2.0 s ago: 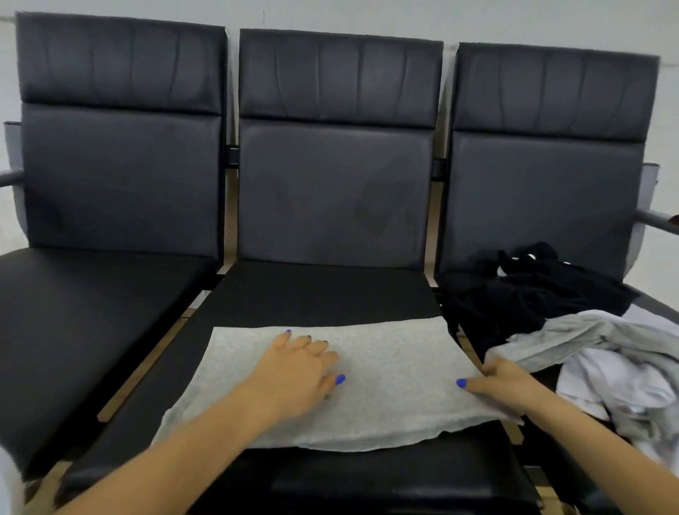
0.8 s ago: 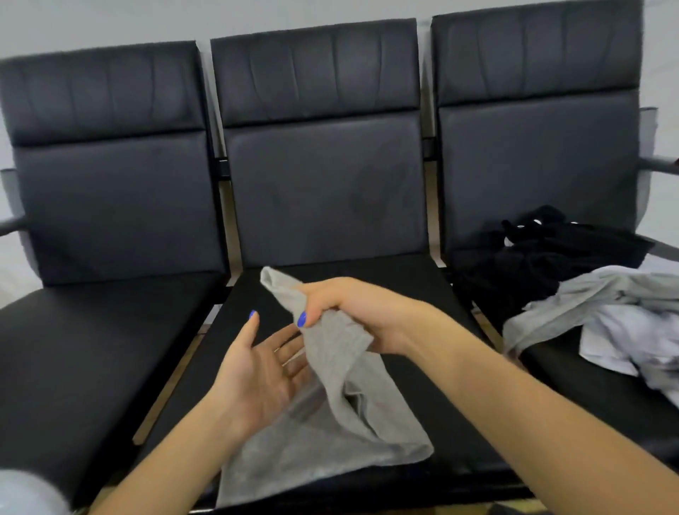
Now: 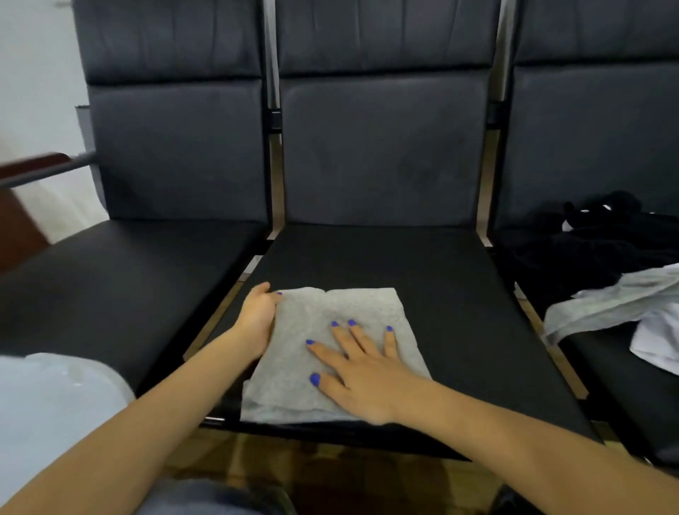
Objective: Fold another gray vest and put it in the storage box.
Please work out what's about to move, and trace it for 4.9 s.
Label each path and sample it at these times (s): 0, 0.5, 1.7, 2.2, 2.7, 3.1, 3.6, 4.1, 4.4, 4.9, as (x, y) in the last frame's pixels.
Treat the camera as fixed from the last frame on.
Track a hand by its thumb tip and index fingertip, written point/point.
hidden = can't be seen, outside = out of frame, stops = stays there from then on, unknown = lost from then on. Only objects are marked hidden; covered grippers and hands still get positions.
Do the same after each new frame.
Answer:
gray vest: (324, 356) (342, 362) (337, 378) outside outside outside outside outside outside outside
left hand: (282, 296)/(276, 285) (327, 300)/(315, 307) (314, 310)/(277, 283) unknown
right hand: (314, 374)/(307, 339) (361, 322)/(353, 299) (370, 347)/(363, 341) (187, 279)/(156, 270) outside outside outside outside outside outside

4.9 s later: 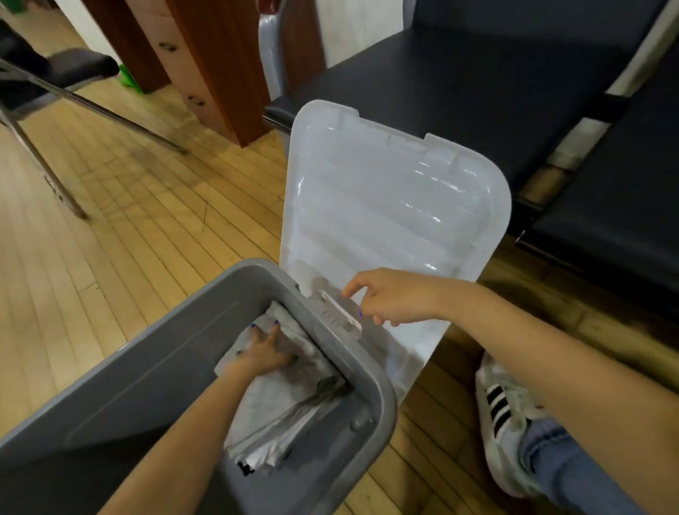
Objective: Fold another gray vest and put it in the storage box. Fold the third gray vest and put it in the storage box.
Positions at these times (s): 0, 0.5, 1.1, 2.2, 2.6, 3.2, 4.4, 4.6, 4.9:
gray vest: (278, 382) (316, 353) hidden hidden hidden hidden hidden hidden hidden
left hand: (298, 354)/(277, 326) outside outside outside unknown
right hand: (359, 307)/(339, 296) (653, 215)/(605, 185) unknown

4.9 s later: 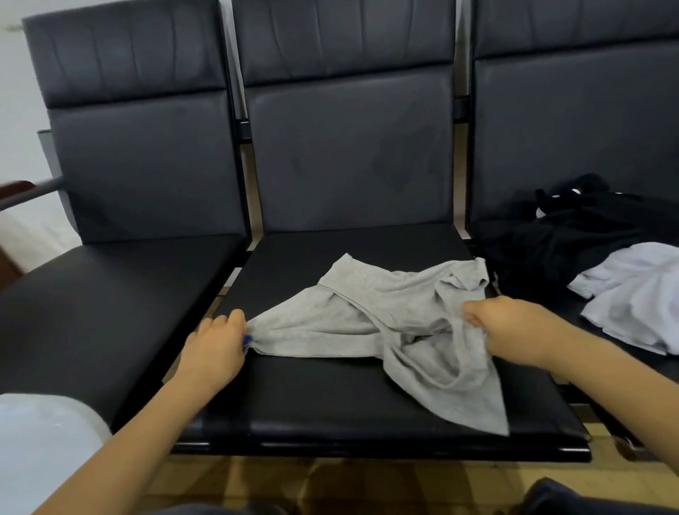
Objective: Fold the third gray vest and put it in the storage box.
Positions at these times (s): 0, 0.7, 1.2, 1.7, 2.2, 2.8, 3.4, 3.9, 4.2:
gray vest: (387, 324) (377, 318) (398, 320) (401, 328) (403, 318) hidden hidden (351, 269) (332, 299)
left hand: (241, 335)/(236, 330) (464, 395)/(439, 348) (392, 325)/(400, 331) (313, 257)/(314, 238) (299, 212)/(294, 157) unknown
right hand: (479, 330)/(481, 329) (453, 346)/(457, 347) (482, 294)/(484, 271) (521, 254)/(517, 239) (548, 206)/(532, 210) unknown

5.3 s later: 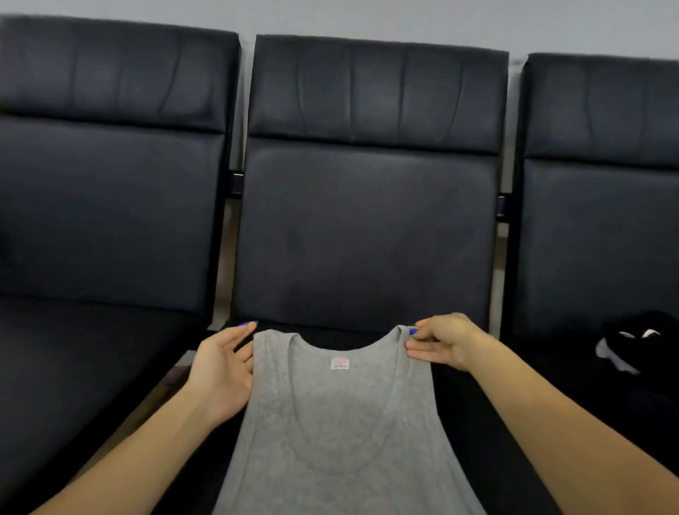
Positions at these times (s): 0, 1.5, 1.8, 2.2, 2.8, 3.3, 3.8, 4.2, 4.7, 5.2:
gray vest: (345, 473) outside outside outside outside outside outside outside outside (349, 496)
left hand: (253, 331)/(265, 324) outside outside outside outside outside outside outside/(182, 501) (297, 402)/(279, 374) (301, 332)/(297, 330)
right hand: (420, 344)/(415, 333) outside outside unknown

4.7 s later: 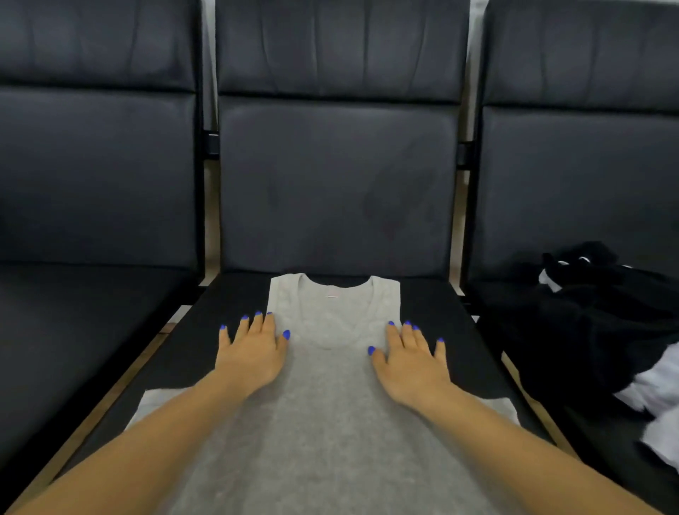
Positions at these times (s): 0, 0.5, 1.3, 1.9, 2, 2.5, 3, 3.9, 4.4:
gray vest: (334, 435) (337, 410) (329, 487) outside outside outside outside (338, 448) (337, 419)
left hand: (283, 329)/(267, 310) (285, 278)/(282, 277) (62, 163)/(175, 120) unknown
right hand: (375, 344)/(392, 319) (374, 282)/(381, 276) (590, 215)/(546, 196) outside outside outside (509, 447)/(523, 440) (472, 318)/(466, 314) (465, 305)/(461, 309)

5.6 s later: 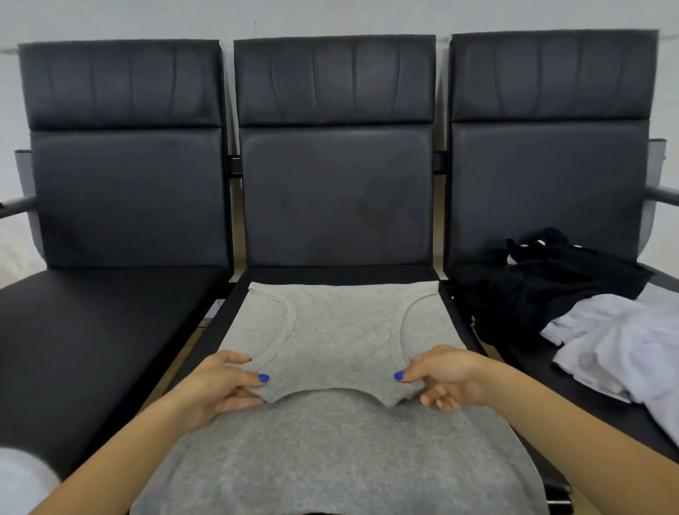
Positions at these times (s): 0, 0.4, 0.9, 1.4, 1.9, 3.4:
gray vest: (339, 393) (339, 397) (342, 382) (346, 364) (343, 357) (355, 381)
left hand: (267, 384)/(257, 363) (264, 387)/(265, 355) (247, 306)/(254, 304) (258, 290)/(266, 287) (251, 287)/(256, 281) (204, 396)/(222, 395)
right hand: (397, 383)/(400, 384) (407, 386)/(410, 392) (429, 297)/(437, 306) (431, 285)/(437, 286) (425, 284)/(436, 276) (500, 402)/(526, 421)

